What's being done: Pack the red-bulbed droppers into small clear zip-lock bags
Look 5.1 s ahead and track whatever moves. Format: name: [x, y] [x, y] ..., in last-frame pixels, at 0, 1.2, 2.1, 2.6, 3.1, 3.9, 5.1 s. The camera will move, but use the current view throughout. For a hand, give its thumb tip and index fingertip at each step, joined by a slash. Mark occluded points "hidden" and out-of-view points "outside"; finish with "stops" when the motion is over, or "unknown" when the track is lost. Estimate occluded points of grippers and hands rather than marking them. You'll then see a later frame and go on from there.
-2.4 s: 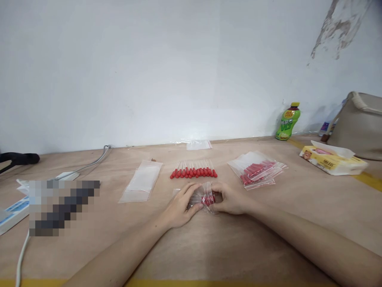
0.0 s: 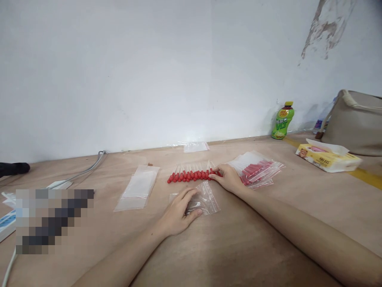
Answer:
clear zip-lock bag: [198, 201] [194, 208] [145, 183] stops
clear zip-lock bag: hidden hidden hidden [246, 169] [246, 170] [191, 216] [193, 221]
left hand: [200, 210]/[201, 191] [183, 192]/[179, 191] [134, 186]/[132, 181] [181, 194]/[181, 181] [190, 203]/[194, 191] [185, 194]/[189, 190] [205, 200]/[213, 203]
right hand: [211, 175]/[213, 174] [216, 177]/[214, 177] [210, 162]/[210, 163] [259, 184]/[245, 172] [265, 163]/[260, 165] [214, 191]/[209, 190] [213, 205]/[213, 209]

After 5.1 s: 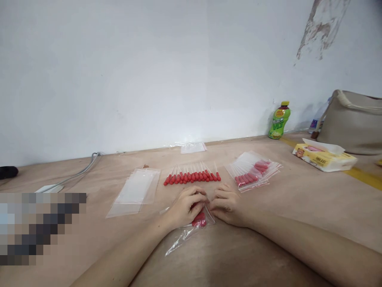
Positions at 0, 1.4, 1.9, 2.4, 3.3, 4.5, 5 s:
clear zip-lock bag: [190, 226] [196, 210] [200, 205] [201, 203] [200, 203] [200, 200] [200, 200]
small bunch of red-bulbed droppers: hidden hidden [201, 199] [210, 189] [213, 171] [215, 172] hidden
small bunch of red-bulbed droppers: hidden hidden hidden hidden hidden [204, 197] [226, 161]
left hand: [202, 203]/[210, 205] [196, 218]/[196, 193] [202, 213]/[204, 191] [200, 212]/[201, 191] [201, 214]/[201, 193] [200, 205]/[201, 189] [199, 206]/[200, 189]
right hand: [210, 208]/[210, 211] [208, 204]/[209, 207] [205, 202]/[200, 200] [215, 188]/[212, 186] [215, 176]/[211, 175] [206, 198]/[205, 199] [232, 157]/[230, 153]

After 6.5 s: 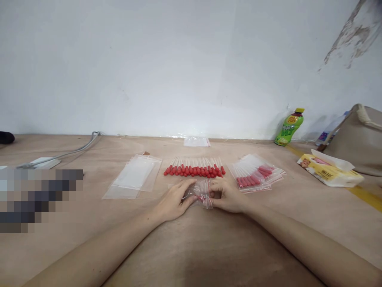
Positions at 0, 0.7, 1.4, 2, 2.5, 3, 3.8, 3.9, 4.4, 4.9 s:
clear zip-lock bag: [198, 193] [200, 196] [195, 195] [190, 196] [143, 165] [145, 172] [140, 172] stops
clear zip-lock bag: hidden hidden hidden [246, 173] [244, 174] [227, 187] [190, 215] [190, 213] [190, 212] [190, 207]
red-bulbed dropper: [201, 197] [239, 151] [227, 167] [236, 169] stops
left hand: [196, 197]/[199, 182] [198, 209]/[201, 186] [187, 185]/[191, 187] [181, 185]/[177, 187] [136, 162]/[139, 158] [154, 159]/[151, 152] [198, 228]/[199, 188] [199, 225]/[199, 187] [197, 220]/[196, 179] [197, 215]/[195, 178]
right hand: [205, 202]/[208, 201] [242, 152]/[244, 152] [227, 170]/[225, 169] [246, 187]/[244, 177] [254, 187]/[246, 181] unknown

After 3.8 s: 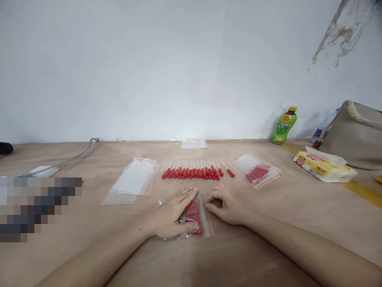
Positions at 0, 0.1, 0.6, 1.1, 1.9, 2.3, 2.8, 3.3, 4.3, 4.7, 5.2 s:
clear zip-lock bag: [189, 217] [189, 215] [189, 214] [188, 209] [183, 209] [182, 209] [183, 209] [183, 209] [188, 204] [193, 198] [197, 196]
small bunch of red-bulbed droppers: hidden hidden hidden hidden hidden hidden hidden hidden hidden [198, 194] [219, 179]
left hand: [197, 230]/[197, 190] [197, 227]/[197, 189] [196, 222]/[193, 181] [195, 217]/[193, 180] [195, 198]/[201, 202] [195, 198]/[199, 203] [193, 197]/[197, 202] [195, 199]/[198, 204] [187, 216]/[188, 189] [194, 208]/[196, 185] [192, 206]/[195, 187]
right hand: [208, 206]/[209, 207] [206, 208]/[205, 207] [195, 198]/[198, 194] [202, 209]/[200, 187] [201, 207]/[201, 195] [203, 208]/[202, 203] [203, 204]/[204, 208] [203, 202]/[202, 207] [198, 198]/[199, 200] [197, 195]/[196, 190] [221, 179]/[219, 178]

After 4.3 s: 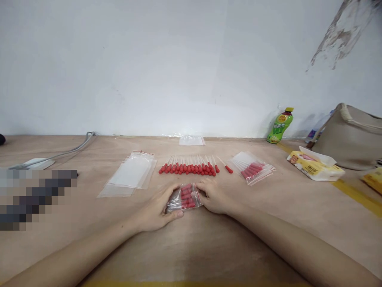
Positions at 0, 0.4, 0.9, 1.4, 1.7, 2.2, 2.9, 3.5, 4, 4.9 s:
clear zip-lock bag: [184, 199] [189, 192] [194, 190] [194, 190] [194, 190] [194, 190] [193, 189] [194, 190] [193, 193] [190, 198]
small bunch of red-bulbed droppers: hidden [194, 189] [215, 175] [232, 153] [221, 165] [220, 165] [220, 166] hidden hidden hidden
red-bulbed dropper: hidden hidden [207, 188] [207, 188] [207, 188] [207, 188] [234, 159] [221, 167] hidden hidden
small bunch of red-bulbed droppers: hidden hidden [194, 196] [194, 196] [194, 196] [194, 196] [194, 196] [194, 196] [195, 195] [234, 156]
left hand: [183, 209]/[185, 184] [190, 202]/[192, 180] [189, 200]/[191, 182] [188, 201]/[191, 183] [188, 201]/[192, 183] [189, 200]/[192, 183] [189, 201]/[192, 183] [189, 201]/[191, 183] [188, 197]/[192, 184] [185, 205]/[191, 191]
right hand: [195, 193]/[195, 195] [193, 190]/[192, 185] [217, 175]/[215, 174] [235, 156]/[232, 152] [222, 169]/[216, 165] [215, 176]/[215, 175] [235, 159]/[236, 161] [218, 170]/[220, 173] [202, 202]/[201, 197] [238, 153]/[237, 152]

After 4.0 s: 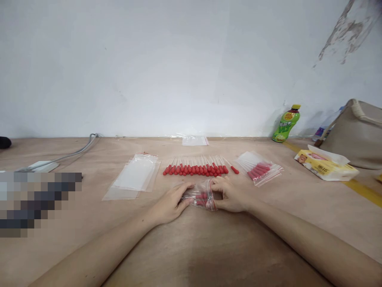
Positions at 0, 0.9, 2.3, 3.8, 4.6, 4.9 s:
clear zip-lock bag: [198, 195] [195, 201] [191, 197] [132, 175] [129, 180] [129, 180]
clear zip-lock bag: hidden hidden hidden [229, 165] [187, 213] [188, 213]
small bunch of red-bulbed droppers: [201, 198] [239, 156] [229, 167] hidden hidden hidden
left hand: [193, 199]/[197, 186] [190, 208]/[196, 193] [194, 212]/[201, 194] [133, 166]/[125, 159] [198, 208]/[203, 188] [199, 207]/[204, 188]
right hand: [208, 205]/[206, 199] [245, 153]/[243, 152] [228, 169]/[228, 168] [238, 153]/[240, 155] [208, 204]/[205, 185] [202, 202]/[204, 185]

